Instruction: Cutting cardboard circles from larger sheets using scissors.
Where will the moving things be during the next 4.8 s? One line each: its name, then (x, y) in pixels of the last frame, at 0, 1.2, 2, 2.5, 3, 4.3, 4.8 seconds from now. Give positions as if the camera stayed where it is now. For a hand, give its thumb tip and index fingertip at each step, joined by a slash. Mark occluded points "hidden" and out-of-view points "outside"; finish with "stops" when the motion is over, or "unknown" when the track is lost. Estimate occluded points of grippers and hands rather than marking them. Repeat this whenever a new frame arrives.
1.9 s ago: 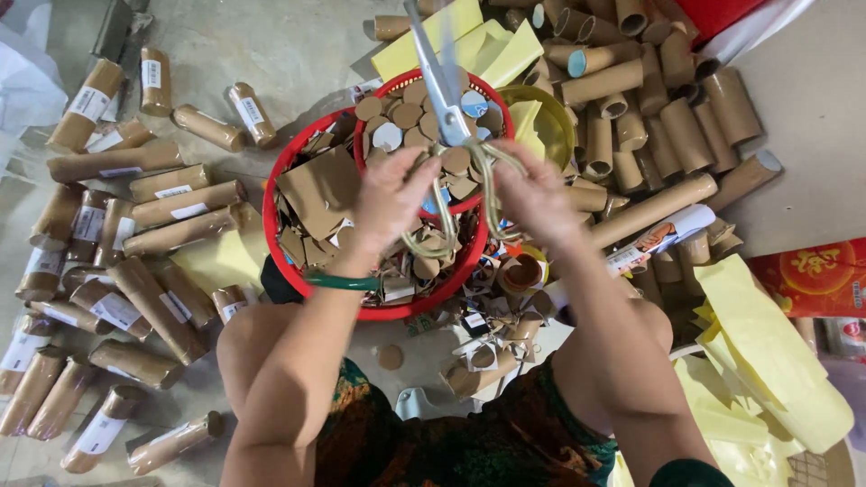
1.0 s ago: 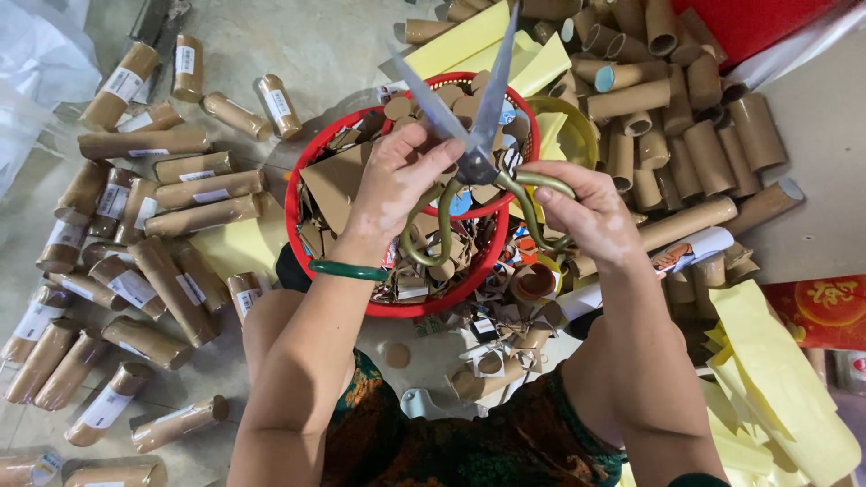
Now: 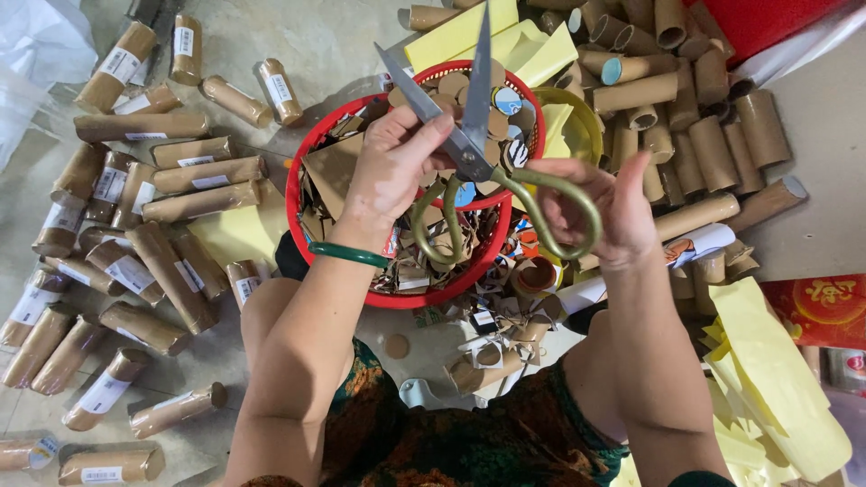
large scissors with brass handles: (472, 161) (510, 209) (505, 239) (501, 242) (499, 243) (485, 225) (484, 218)
left hand: (443, 120)/(451, 114) (436, 218)/(437, 223) (418, 240)/(412, 235) (429, 254)/(425, 234) (423, 245)/(420, 228) (452, 176)/(443, 155) (456, 182)/(447, 165)
right hand: (605, 168)/(529, 172) (498, 255)/(500, 211) (490, 284)/(497, 239) (485, 282)/(496, 242) (485, 282)/(496, 241) (493, 276)/(476, 221) (490, 270)/(471, 214)

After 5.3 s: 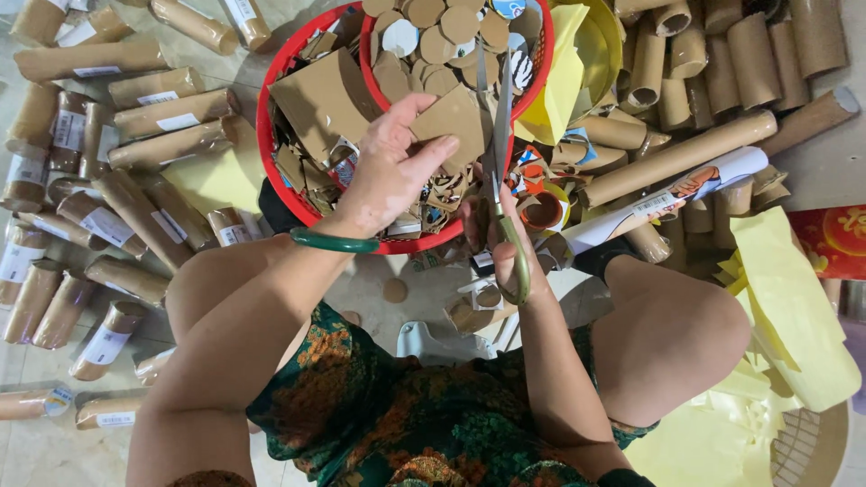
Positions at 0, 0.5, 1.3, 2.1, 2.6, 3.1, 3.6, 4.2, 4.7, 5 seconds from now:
large scissors with brass handles: (495, 181) (485, 182) (487, 187) (476, 193) (447, 177) (437, 184) (441, 179) (441, 179) (504, 167) (512, 155)
small square brown cardboard piece: (451, 129) (436, 136) (443, 144) (424, 141) (396, 109) (381, 96) (383, 94) (377, 89) (315, 69) (316, 68)
left hand: (454, 141)/(447, 104) (437, 145)/(440, 101) (435, 150)/(438, 108) (423, 126)/(423, 105) (407, 114)/(401, 86) (378, 98)/(373, 73) (384, 100)/(379, 74) (372, 99)/(367, 68) (322, 82)/(314, 65) (321, 78)/(317, 65)
right hand: (518, 256)/(481, 165) (522, 262)/(468, 179) (528, 263)/(469, 189) (504, 259)/(457, 203) (477, 251)/(438, 172) (477, 249)/(423, 179) (473, 248)/(429, 175) (465, 249)/(431, 181) (513, 185)/(470, 162) (521, 163)/(495, 155)

